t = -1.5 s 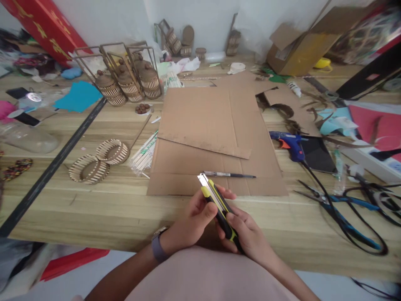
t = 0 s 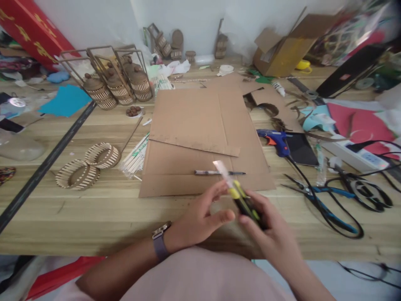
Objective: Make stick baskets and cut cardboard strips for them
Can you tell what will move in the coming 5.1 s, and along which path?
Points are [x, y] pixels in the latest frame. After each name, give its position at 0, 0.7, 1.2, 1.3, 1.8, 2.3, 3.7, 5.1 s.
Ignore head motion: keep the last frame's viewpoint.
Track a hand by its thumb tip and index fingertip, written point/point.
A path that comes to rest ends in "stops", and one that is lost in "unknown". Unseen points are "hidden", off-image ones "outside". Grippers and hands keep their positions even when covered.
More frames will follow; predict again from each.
yellow and black utility knife: [241, 197] [309, 199] [293, 218] [290, 221] [287, 215] [288, 213] [282, 201] [260, 203]
large cardboard sheet: [206, 159] [207, 159] [197, 163] [196, 163] [197, 162] [198, 161] [205, 156] [210, 154]
black pen: [218, 172] [224, 173] [213, 181] [212, 180] [212, 179] [215, 176] [222, 169] [230, 167]
left hand: [233, 213]/[230, 183] [216, 205]/[222, 178] [206, 206]/[204, 194] [209, 209]/[215, 196] [212, 201]/[226, 196] [218, 197]/[229, 192] [207, 187]/[217, 179] [222, 182]/[229, 175]
right hand: [242, 211]/[242, 191] [318, 210]/[311, 192] [301, 231]/[291, 208] [298, 231]/[288, 207] [293, 226]/[284, 203] [296, 226]/[287, 203] [285, 210]/[282, 191] [264, 214]/[261, 193]

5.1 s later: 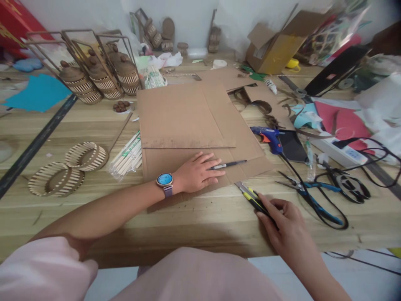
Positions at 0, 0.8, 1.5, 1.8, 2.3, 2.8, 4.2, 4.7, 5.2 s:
yellow and black utility knife: [254, 200] [244, 207] [229, 213] [227, 216] [205, 216] [190, 219] [203, 218] [198, 210] [200, 204]
left hand: [217, 181]/[224, 173] [190, 178]/[201, 166] [183, 182]/[194, 166] [184, 181]/[193, 165] [184, 179]/[193, 165] [185, 178]/[194, 166] [139, 190]/[138, 176] [144, 198]/[147, 182] [147, 198]/[146, 182]
right hand: [259, 211]/[256, 191] [246, 216]/[243, 195] [231, 221]/[227, 201] [228, 225]/[223, 204] [210, 225]/[201, 205] [198, 227]/[188, 212] [211, 224]/[200, 209] [207, 216]/[197, 201] [208, 211]/[196, 196]

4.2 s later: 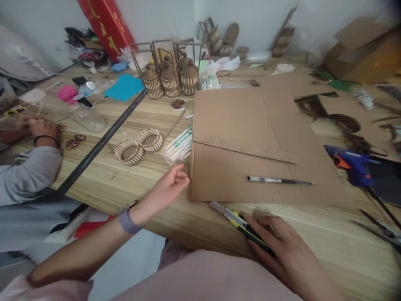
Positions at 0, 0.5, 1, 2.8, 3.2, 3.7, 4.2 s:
yellow and black utility knife: [243, 227] [239, 216] [243, 211] [279, 153] [278, 151] [325, 163] [304, 212]
large cardboard sheet: [258, 165] [259, 158] [255, 161] [248, 159] stops
smaller cardboard sheet: [234, 121] [235, 117] [234, 115] stops
black pen: [278, 181] [277, 176] [272, 176] [270, 178] stops
long cardboard strip: hidden hidden hidden [222, 138] [240, 138] [239, 143] [234, 163]
left hand: [188, 178]/[184, 165] [195, 186]/[195, 173] [194, 187]/[191, 173] [202, 167]/[193, 165] [201, 169]/[193, 170] [190, 165]/[187, 168] [187, 161]/[186, 160]
right hand: [254, 237]/[243, 216] [252, 227]/[241, 207] [253, 221]/[242, 201] [376, 184]/[360, 177] [298, 162]/[296, 150] [323, 184]/[317, 169] [314, 205]/[301, 189]

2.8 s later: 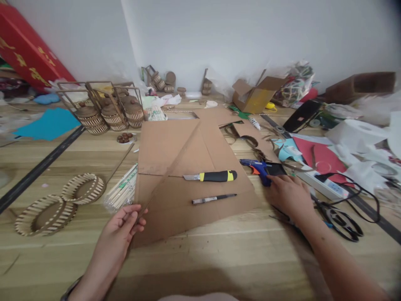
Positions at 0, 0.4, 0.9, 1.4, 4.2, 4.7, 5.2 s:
yellow and black utility knife: [212, 176] [210, 176] [231, 185] [224, 241] stops
large cardboard sheet: [195, 186] [195, 186] [195, 186] [195, 186] [198, 155] stops
smaller cardboard sheet: [175, 146] [175, 146] [175, 146] [175, 146] [180, 129] stops
black pen: [214, 198] [214, 198] [214, 198] [214, 198] [208, 169] stops
long cardboard strip: [172, 167] [186, 164] [185, 170] [187, 189] [193, 159] stops
narrow cardboard strip: [120, 163] [120, 163] [120, 163] [120, 163] [129, 151] [134, 148] [179, 153]
left hand: [146, 210]/[140, 208] [144, 214]/[140, 214] [133, 212]/[134, 213] [132, 205]/[135, 201] [131, 155]/[126, 152] [133, 141]/[137, 144] [174, 156]/[175, 160]
right hand: [272, 182]/[266, 179] [230, 177]/[226, 167] [245, 194]/[240, 182] [244, 214]/[236, 201] [235, 156]/[236, 159] [233, 159]/[237, 163] unknown

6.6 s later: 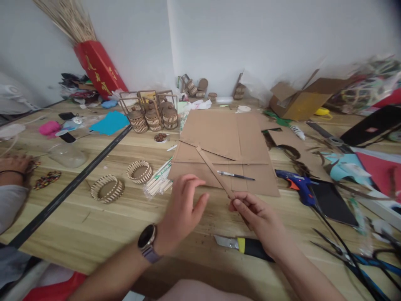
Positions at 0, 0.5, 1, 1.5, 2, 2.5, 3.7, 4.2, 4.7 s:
narrow cardboard strip: [216, 176] [223, 180] [239, 171] [249, 172] [248, 171] [246, 161] [241, 166] [237, 159] [241, 165]
round stick basket: [107, 189] [107, 189] [104, 187] [111, 183] [116, 183] [158, 190] [209, 199] stops
round stick basket: [140, 172] [139, 170] [139, 172] [139, 171] [132, 170] [193, 192] [240, 213] stops
left hand: [202, 191]/[203, 184] [146, 178]/[144, 173] [134, 184]/[131, 176] [136, 179]/[134, 178] [129, 177]/[126, 180] [177, 198]/[180, 202] [225, 219]/[230, 212] unknown
right hand: [234, 199]/[230, 202] [236, 197]/[235, 200] [257, 185]/[256, 182] [263, 187]/[262, 188] [263, 186]/[263, 189] [260, 176]/[260, 177] [260, 183]/[261, 185] [253, 171]/[254, 170] [241, 232]/[239, 223]

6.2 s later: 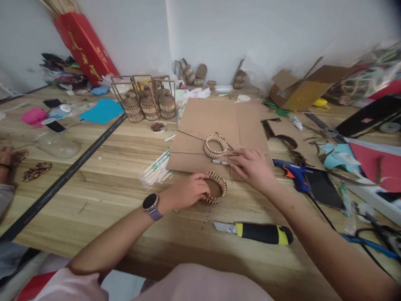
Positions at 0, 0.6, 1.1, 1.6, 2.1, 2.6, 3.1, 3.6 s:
long cardboard strip: [219, 156] [219, 156] [219, 156] [219, 156] [219, 156] [224, 152] [222, 100] [220, 129]
round stick basket: [216, 146] [216, 145] [216, 145] [217, 144] [206, 133] stops
blue hot glue gun: [294, 172] [294, 172] [295, 170] [323, 167] [285, 173] [271, 153] [275, 154] hidden
left hand: [206, 196]/[208, 199] [216, 204]/[212, 201] [215, 204]/[210, 202] [214, 158]/[214, 153] [205, 144]/[205, 146] [202, 154]/[202, 156] [191, 142]/[191, 146] [218, 154]/[215, 156]
right hand: [232, 164]/[228, 160] [256, 223]/[249, 211] [291, 177]/[295, 183] [314, 174]/[320, 177] [282, 183]/[284, 182] [262, 166]/[260, 158] [264, 164]/[266, 159] unknown

